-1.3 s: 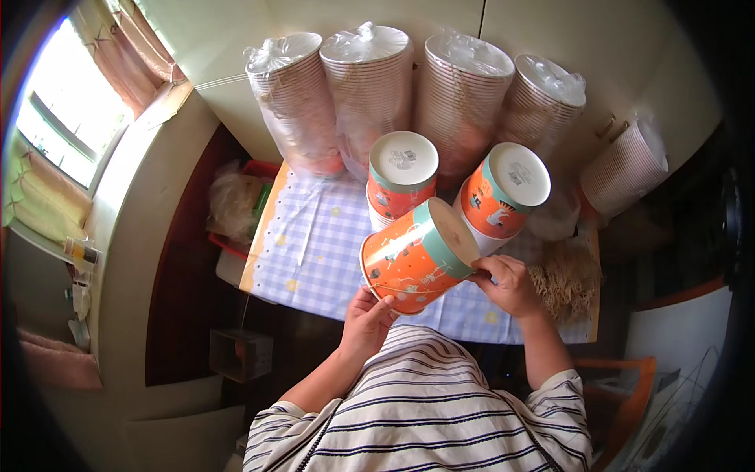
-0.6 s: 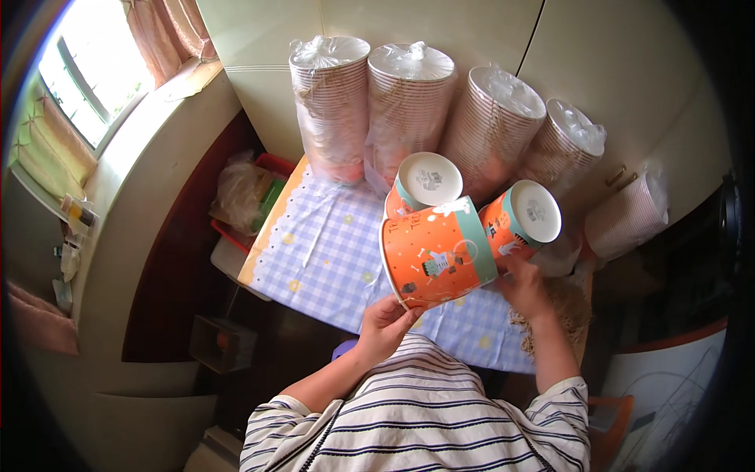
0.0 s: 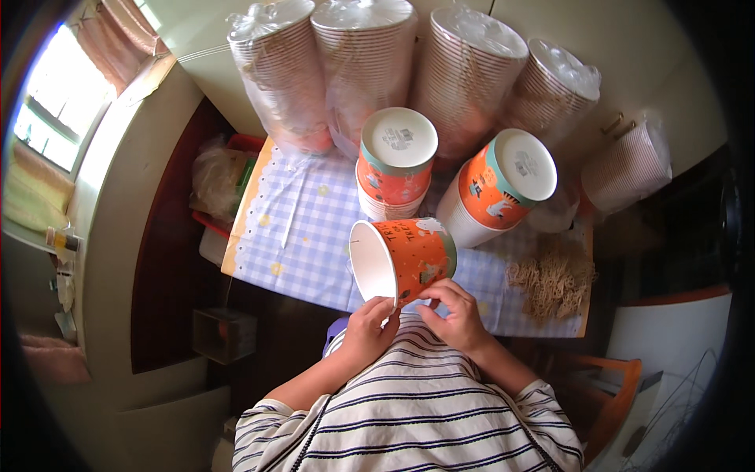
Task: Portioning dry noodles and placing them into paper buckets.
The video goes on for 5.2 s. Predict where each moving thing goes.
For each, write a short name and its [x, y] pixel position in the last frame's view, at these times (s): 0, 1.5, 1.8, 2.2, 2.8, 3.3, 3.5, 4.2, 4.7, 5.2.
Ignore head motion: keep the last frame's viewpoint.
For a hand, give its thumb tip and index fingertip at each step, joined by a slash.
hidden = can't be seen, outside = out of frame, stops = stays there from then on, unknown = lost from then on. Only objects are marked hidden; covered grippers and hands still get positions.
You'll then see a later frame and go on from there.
orange paper bucket: [402, 260] [395, 281] [384, 281] [382, 279] [383, 273] [383, 275] [383, 276] [381, 273] [386, 264] [386, 274]
left hand: [397, 315]/[402, 301] [393, 319]/[396, 308] [387, 318]/[388, 302] [393, 310]/[394, 288] [388, 300]/[389, 284] [388, 303]/[396, 290] [389, 301]/[393, 289] [385, 298]/[386, 283] [342, 296]/[354, 286] [386, 274]/[378, 267]
right hand: [420, 307]/[423, 296] [401, 315]/[409, 309] [404, 312]/[410, 309] [400, 304]/[402, 304] [395, 303]/[393, 301] [395, 301]/[395, 302] [396, 302]/[395, 301] [392, 300]/[394, 302] [417, 275]/[417, 267] [416, 293]/[414, 287]

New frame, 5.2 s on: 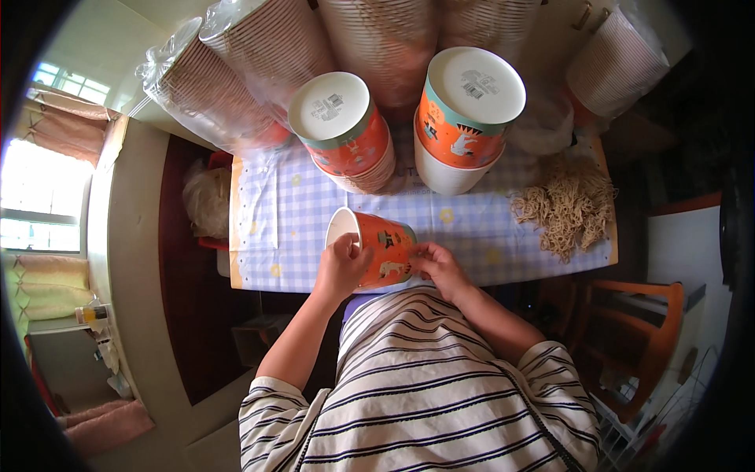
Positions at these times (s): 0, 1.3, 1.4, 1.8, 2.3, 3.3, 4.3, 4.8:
left hand: [370, 249]/[362, 243] [371, 280]/[374, 254] [374, 277]/[371, 251] [373, 273]/[368, 253] [374, 272]/[372, 253] [376, 275]/[375, 256] [378, 279]/[373, 256] [381, 282]/[373, 260]
right hand: [411, 259]/[409, 252] [391, 273]/[390, 266] [391, 272]/[393, 266] [405, 254]/[407, 249] [387, 267]/[391, 261] [394, 271]/[397, 256] [391, 282]/[392, 275] [392, 285]/[393, 280]

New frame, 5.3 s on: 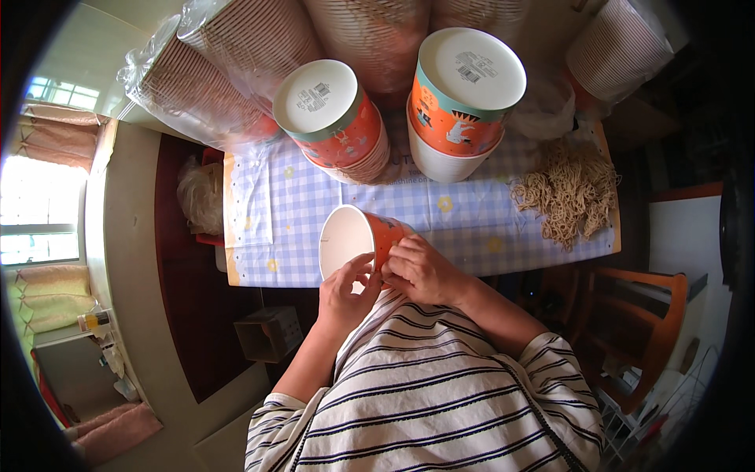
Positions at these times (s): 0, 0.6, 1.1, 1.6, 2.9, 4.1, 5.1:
orange paper bucket: [361, 241] [361, 239] [375, 239] [373, 229] [312, 101] [322, 110] [320, 112]
left hand: [375, 276]/[369, 255] [372, 274]/[368, 258] [363, 278]/[354, 247] [345, 289]/[352, 281] [363, 288]/[365, 282] [360, 283]/[364, 276] [365, 281]/[368, 273]
right hand: [390, 280]/[392, 275] [390, 276]/[391, 271] [411, 235]/[418, 219] [431, 210]/[425, 218] [360, 68]/[362, 67] [358, 86]/[363, 86] [368, 93]/[369, 94]

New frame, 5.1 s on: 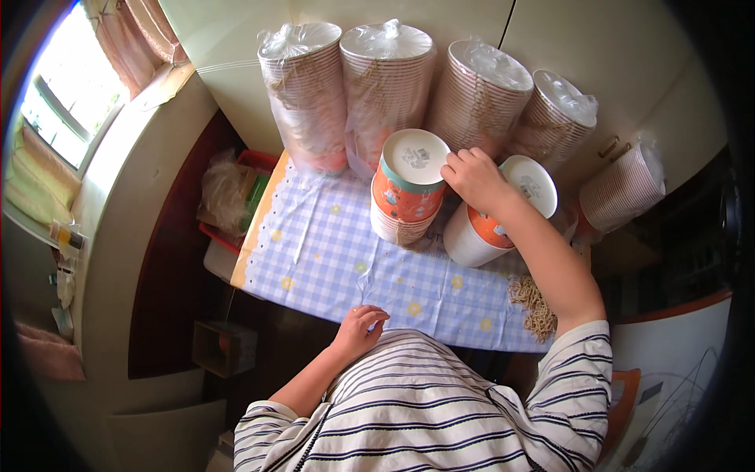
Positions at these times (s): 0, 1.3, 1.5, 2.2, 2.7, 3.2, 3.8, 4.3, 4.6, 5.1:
orange paper bucket: [514, 203] [529, 187] [595, 170] [453, 301] [453, 312] [449, 317] [472, 317] [465, 315] stops
left hand: [381, 323]/[387, 317] [453, 293]/[454, 278] [452, 294]/[453, 279] [433, 300]/[428, 282] [431, 299]/[430, 287] [418, 302]/[424, 289] [434, 294]/[446, 287] [452, 277]/[455, 271] [449, 277]/[451, 274] [452, 280]/[448, 280]
right hand: [453, 177]/[453, 178] [549, 209]/[560, 204] [638, 234]/[648, 227] [481, 312]/[475, 305] [487, 300]/[488, 283] [492, 312]/[491, 297] [513, 289]/[507, 286] [496, 278]/[492, 274] [491, 277]/[487, 273] [488, 280]/[483, 276]

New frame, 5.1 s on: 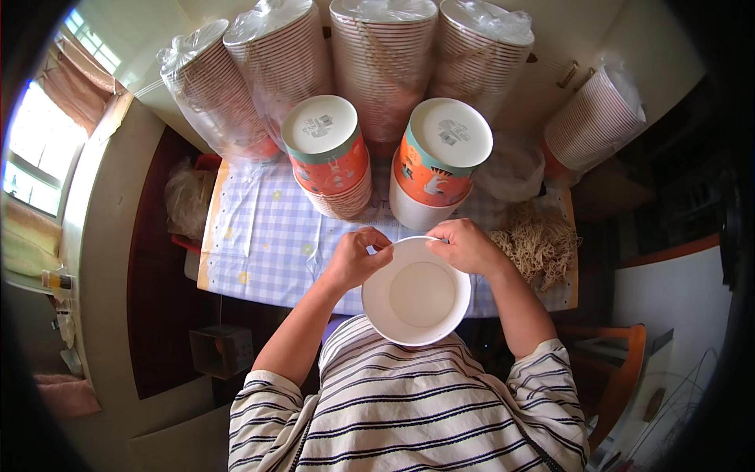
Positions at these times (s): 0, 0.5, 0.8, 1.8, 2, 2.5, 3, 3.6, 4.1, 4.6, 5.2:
orange paper bucket: [416, 290] [417, 294] [416, 294] [415, 294] [415, 293] [413, 283] [402, 267] stops
beige piece of twine: hidden hidden hidden hidden hidden hidden hidden [482, 241] [515, 221] [487, 262] [463, 261]
left hand: [390, 250]/[387, 251] [389, 255]/[383, 251] [384, 259]/[382, 254] [386, 259]/[379, 256] [388, 263]/[379, 257] [388, 247]/[374, 247] [373, 250]/[363, 241] [352, 274]/[348, 264] [375, 271]/[376, 261] [463, 281]/[462, 254] [409, 262]/[416, 263]
right hand: [431, 245]/[426, 241] [428, 249]/[425, 244] [426, 249]/[424, 245] [425, 248]/[421, 246] [424, 249]/[421, 246] [416, 242]/[411, 236] [479, 243]/[482, 244] [478, 224]/[480, 225] [554, 205]/[544, 205] [498, 250]/[490, 251] [517, 249]/[519, 259]

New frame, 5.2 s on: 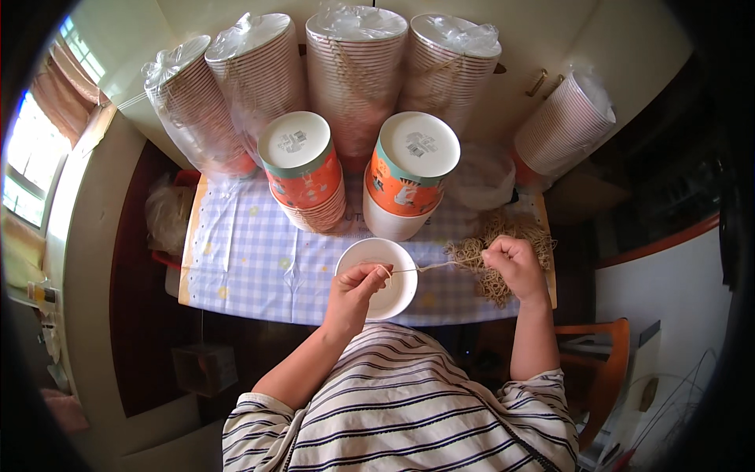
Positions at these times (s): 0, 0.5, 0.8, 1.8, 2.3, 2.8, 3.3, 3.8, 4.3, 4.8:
beige piece of twine: [434, 267] [408, 296] [406, 302] hidden hidden [413, 301] [400, 310] [394, 316] stops
left hand: [381, 270]/[389, 271] [394, 285]/[400, 289] [403, 295]/[410, 296] [365, 308]/[368, 302] [372, 318]/[376, 313] [409, 313]/[414, 313] [397, 321]/[399, 325] [388, 319]/[393, 320] [389, 323]/[389, 324] [387, 329]/[387, 324]
right hand: [487, 253]/[490, 262] [451, 281]/[452, 256] [403, 302]/[397, 292] [421, 301]/[424, 297] [424, 289]/[426, 287] [419, 295]/[415, 295] [409, 325]/[396, 290] [401, 318]/[399, 311] [402, 320]/[401, 316] [398, 324]/[398, 318]

